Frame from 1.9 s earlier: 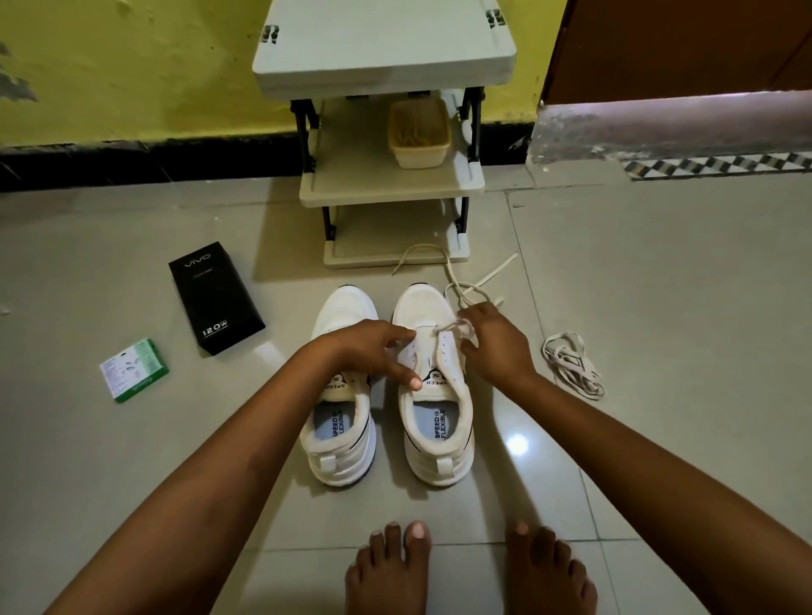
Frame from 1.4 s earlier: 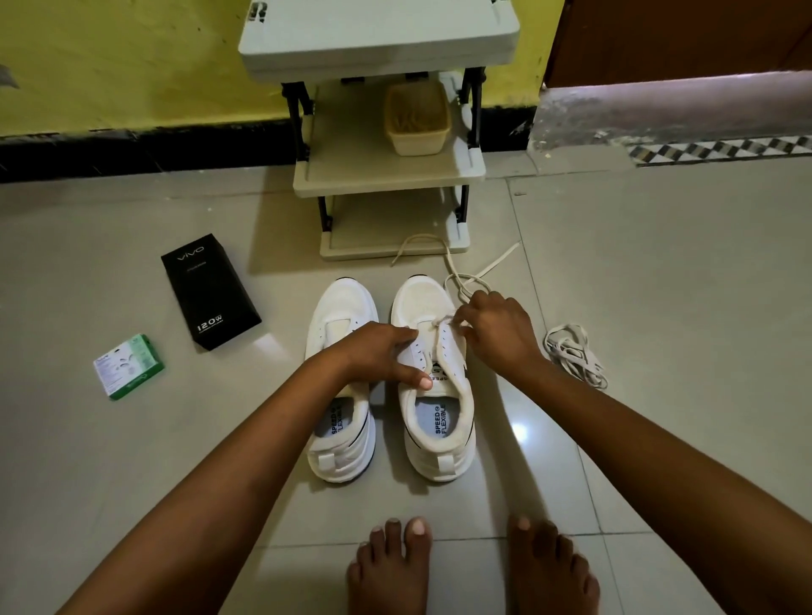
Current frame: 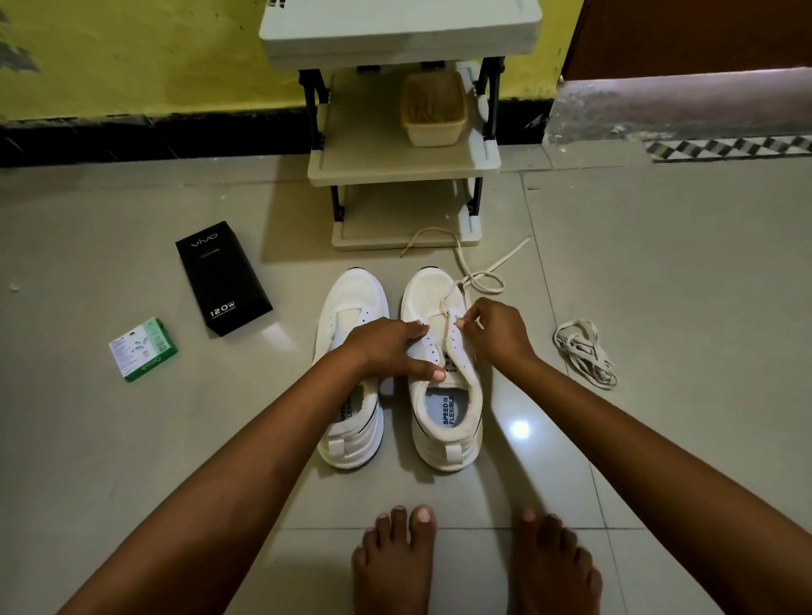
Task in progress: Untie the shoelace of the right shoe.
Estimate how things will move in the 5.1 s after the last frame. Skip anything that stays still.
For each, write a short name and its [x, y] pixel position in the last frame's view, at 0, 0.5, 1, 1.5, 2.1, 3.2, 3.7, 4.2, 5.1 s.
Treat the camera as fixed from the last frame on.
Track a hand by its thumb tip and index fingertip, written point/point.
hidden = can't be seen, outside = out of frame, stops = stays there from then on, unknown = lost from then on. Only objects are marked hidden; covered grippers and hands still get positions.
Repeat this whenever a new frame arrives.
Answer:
off-white shoelace: [472, 281] [466, 288] [466, 293] [468, 289] [466, 298] [474, 316] [491, 248] [475, 321] [488, 244]
right hand: [461, 313]/[469, 319] [475, 281]/[470, 288] [454, 314]/[467, 329] [469, 275]/[458, 287] [462, 314]/[470, 317] [462, 316]/[468, 306] [486, 237]/[467, 233] [463, 311]/[475, 331] [484, 226]/[469, 228]

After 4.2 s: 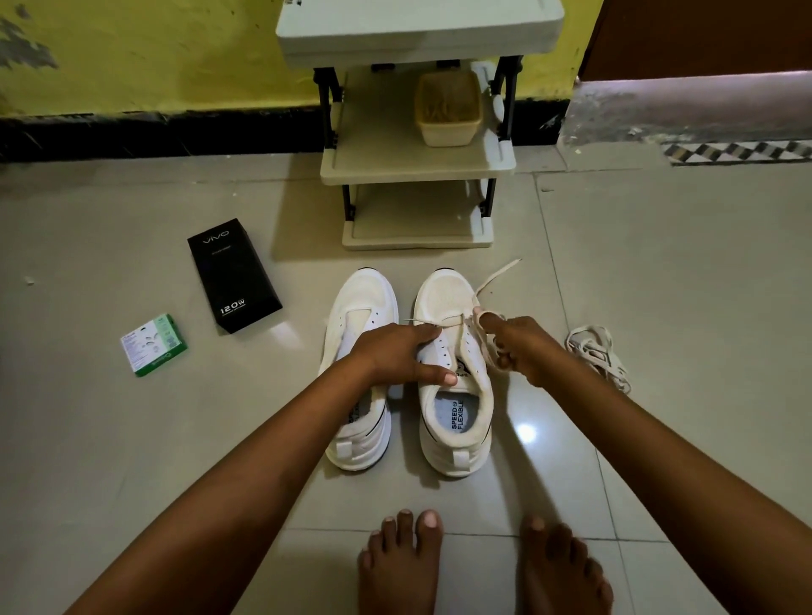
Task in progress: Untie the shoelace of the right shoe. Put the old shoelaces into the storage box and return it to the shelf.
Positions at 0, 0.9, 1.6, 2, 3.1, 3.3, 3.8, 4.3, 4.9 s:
off-white shoelace: [486, 325] [503, 246] [473, 356] [517, 311] [592, 341] [608, 350] stops
white plastic storage box: [448, 119] [448, 119] [448, 119] [448, 119] [448, 119] [448, 119] [448, 119] [461, 120] [461, 130]
left hand: [455, 376]/[440, 321] [455, 377]/[442, 324] [452, 372]/[439, 320] [452, 373]/[439, 323] [493, 324]/[500, 304] [486, 315]/[495, 293] [437, 211]/[441, 189] [439, 123]/[449, 102] [450, 131]/[444, 123]
right hand: [475, 314]/[487, 334] [499, 228]/[483, 229] [463, 374]/[474, 362] [497, 304]/[503, 316] [589, 350]/[611, 325] [605, 340]/[619, 307] [560, 181]/[572, 141] [473, 184]/[493, 132] [496, 182]/[507, 152]

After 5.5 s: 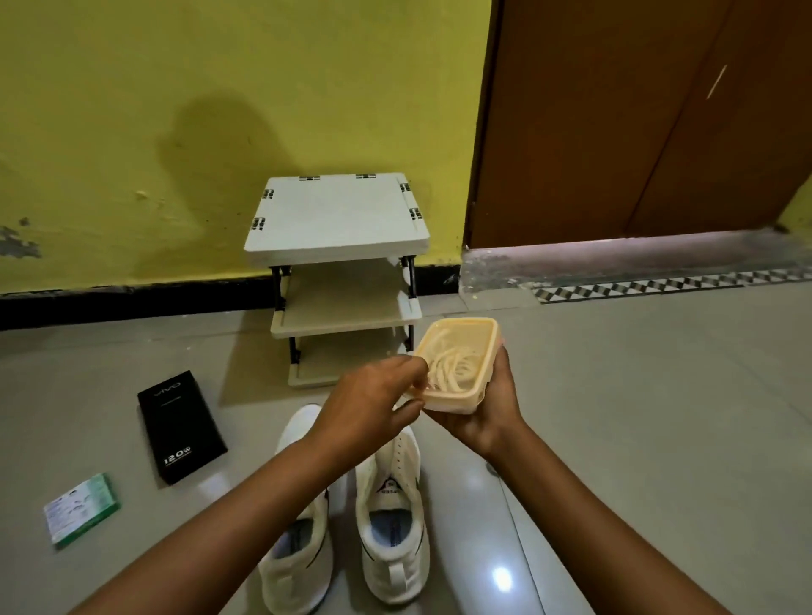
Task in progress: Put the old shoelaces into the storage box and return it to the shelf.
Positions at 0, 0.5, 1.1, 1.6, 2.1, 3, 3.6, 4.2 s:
white plastic storage box: [455, 372] [465, 402] [449, 434] [454, 434] [484, 428] [469, 440] [383, 433] [344, 446]
translucent yellowish box lid: [454, 360] [451, 383] [428, 425] [426, 436] [427, 425] [464, 502] stops
white shoelace: [450, 370] [445, 403] [439, 439] [444, 444] [486, 435] [475, 445] [378, 441] [151, 468]
left hand: [429, 400]/[429, 385] [475, 421]/[461, 386] [451, 385]/[456, 358] [439, 366]/[447, 361] [420, 380]/[426, 373] [472, 447]/[463, 410] [384, 449]/[384, 426] [153, 476]/[156, 459]
right hand: [492, 339]/[432, 348] [480, 366]/[449, 378] [459, 392]/[442, 407] [459, 396]/[444, 417] [515, 402]/[468, 407] [498, 415]/[459, 418] [403, 401]/[365, 417] [359, 413]/[327, 423]

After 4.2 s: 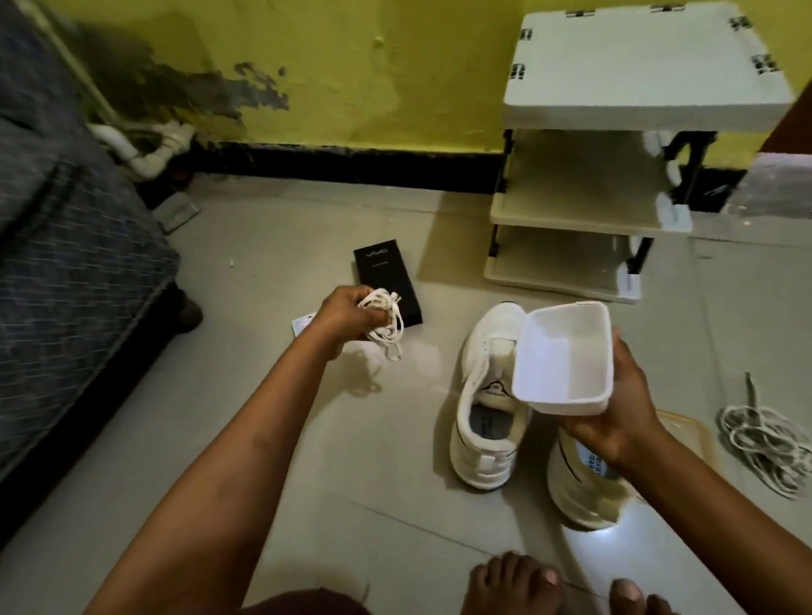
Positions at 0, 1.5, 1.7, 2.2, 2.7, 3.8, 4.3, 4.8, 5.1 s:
off-white shoelace: [765, 441] [759, 453] [761, 455] outside [749, 356] [790, 427] [798, 439] [806, 451] [746, 357]
white plastic storage box: [565, 359] outside outside outside [753, 393] outside outside outside [771, 361]
translucent yellowish box lid: [679, 444] [679, 444] [679, 444] [679, 444] [679, 444] [679, 444] [676, 468] [719, 426] [718, 316]
white shoelace: [384, 318] [395, 379] stops
left hand: [383, 325]/[388, 311] [766, 469]/[808, 420] [761, 455]/[769, 437] outside [758, 388]/[740, 369] [737, 368]/[747, 370] [661, 468]/[659, 401] [713, 411]/[727, 393] [740, 284]/[735, 286]
right hand: [601, 330]/[554, 329] outside outside outside outside/[746, 342] outside unknown

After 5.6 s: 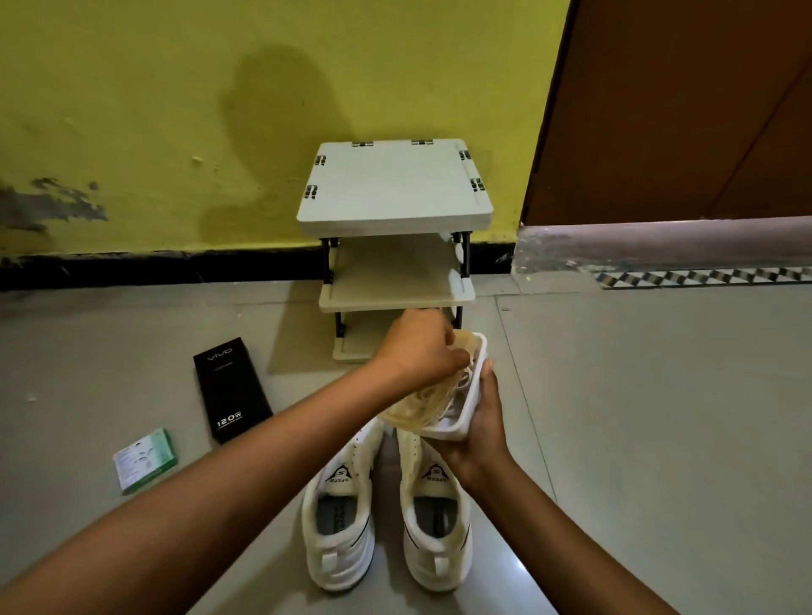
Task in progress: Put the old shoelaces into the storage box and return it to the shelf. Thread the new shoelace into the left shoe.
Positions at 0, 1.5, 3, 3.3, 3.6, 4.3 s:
off-white shoelace: [454, 391] [459, 407] [401, 281] hidden hidden hidden
white plastic storage box: [453, 391] [461, 407] [401, 283] [419, 266] stops
translucent yellowish box lid: [431, 391] [461, 405] [401, 272] [419, 253] stops
left hand: [464, 351]/[456, 356] [435, 375]/[445, 376] [379, 291]/[379, 293] [399, 264]/[400, 269] [406, 267]/[408, 264] [190, 420]/[200, 410]
right hand: [482, 363]/[437, 359] [497, 347]/[464, 384] [445, 303]/[453, 296] [436, 314]/[452, 287] [438, 322]/[452, 290] [257, 446]/[264, 400]

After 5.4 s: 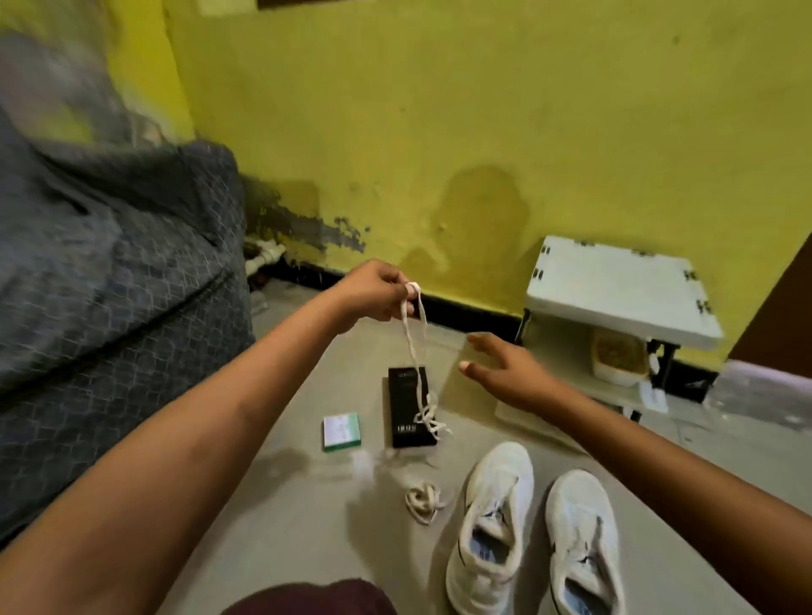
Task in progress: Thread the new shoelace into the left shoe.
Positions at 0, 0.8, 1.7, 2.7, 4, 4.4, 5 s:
white shoelace: [417, 368] [546, 316] [631, 417] [579, 402] [529, 372] [549, 370] [595, 382]
left hand: [413, 287]/[412, 296] [493, 173]/[506, 175] [619, 389]/[633, 374] [606, 366]/[619, 362] [557, 309]/[566, 314] [584, 304]/[592, 293] [621, 296]/[624, 287]
right hand: [456, 361]/[463, 329] [547, 368]/[539, 388] [633, 369]/[643, 361] [614, 358]/[617, 351] [643, 335]/[627, 331] [652, 299]/[644, 291] [629, 303]/[629, 306]

